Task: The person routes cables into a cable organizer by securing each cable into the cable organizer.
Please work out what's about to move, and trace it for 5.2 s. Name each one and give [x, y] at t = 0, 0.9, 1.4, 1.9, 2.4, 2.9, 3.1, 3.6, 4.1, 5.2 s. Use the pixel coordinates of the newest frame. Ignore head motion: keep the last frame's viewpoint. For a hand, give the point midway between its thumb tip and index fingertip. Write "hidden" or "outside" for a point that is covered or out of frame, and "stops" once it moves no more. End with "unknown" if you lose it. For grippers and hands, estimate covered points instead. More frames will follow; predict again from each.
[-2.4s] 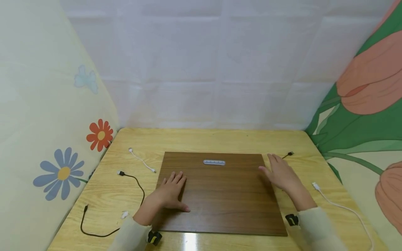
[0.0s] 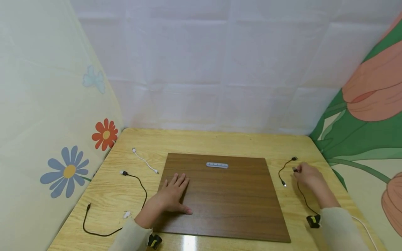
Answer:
short black USB cable: [303, 195] [284, 163] [271, 162] [258, 165] [242, 167] [229, 169] [225, 170] [215, 173] [209, 174] [208, 175]
right hand: [301, 174] [292, 149] [279, 147] [266, 149] [248, 151] [234, 154] [230, 155] [220, 159] [214, 159] [212, 157]

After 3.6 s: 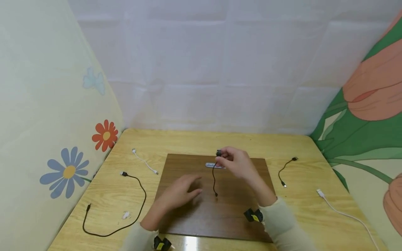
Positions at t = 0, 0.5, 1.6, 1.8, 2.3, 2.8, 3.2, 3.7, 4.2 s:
left hand: [203, 185] [208, 186] [206, 192] [205, 194] stops
right hand: [218, 159] [212, 159] [211, 157] [211, 158] [210, 160] stops

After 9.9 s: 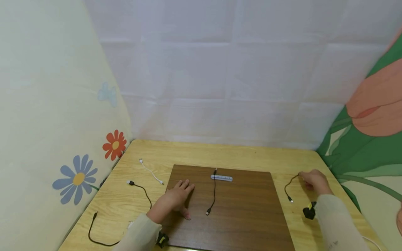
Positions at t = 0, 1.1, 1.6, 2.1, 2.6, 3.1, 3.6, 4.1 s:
short black USB cable: hidden [300, 187] [295, 176] [289, 165] [278, 154] [266, 158] [250, 164] [238, 170]

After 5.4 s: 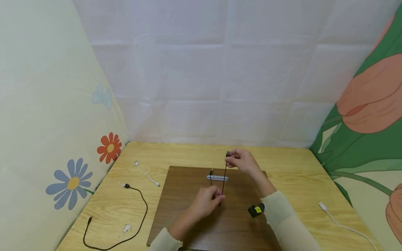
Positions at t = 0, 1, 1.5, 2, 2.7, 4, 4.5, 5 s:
short black USB cable: [224, 177] [217, 185] [215, 188] [213, 189] [213, 189] stops
left hand: [226, 200] [217, 206] [214, 207] [211, 207] [211, 208] [212, 210] stops
right hand: [229, 159] [220, 168] [218, 172] [216, 174] [216, 175] [218, 173] stops

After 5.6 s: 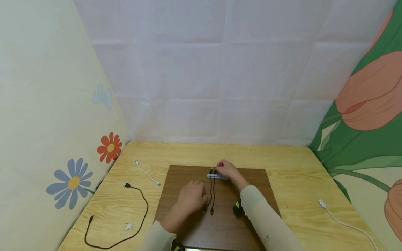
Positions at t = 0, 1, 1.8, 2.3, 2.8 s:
left hand: [206, 197] [194, 194] [193, 194] unknown
right hand: [219, 169] [220, 168] [255, 161] [274, 168] [291, 176]

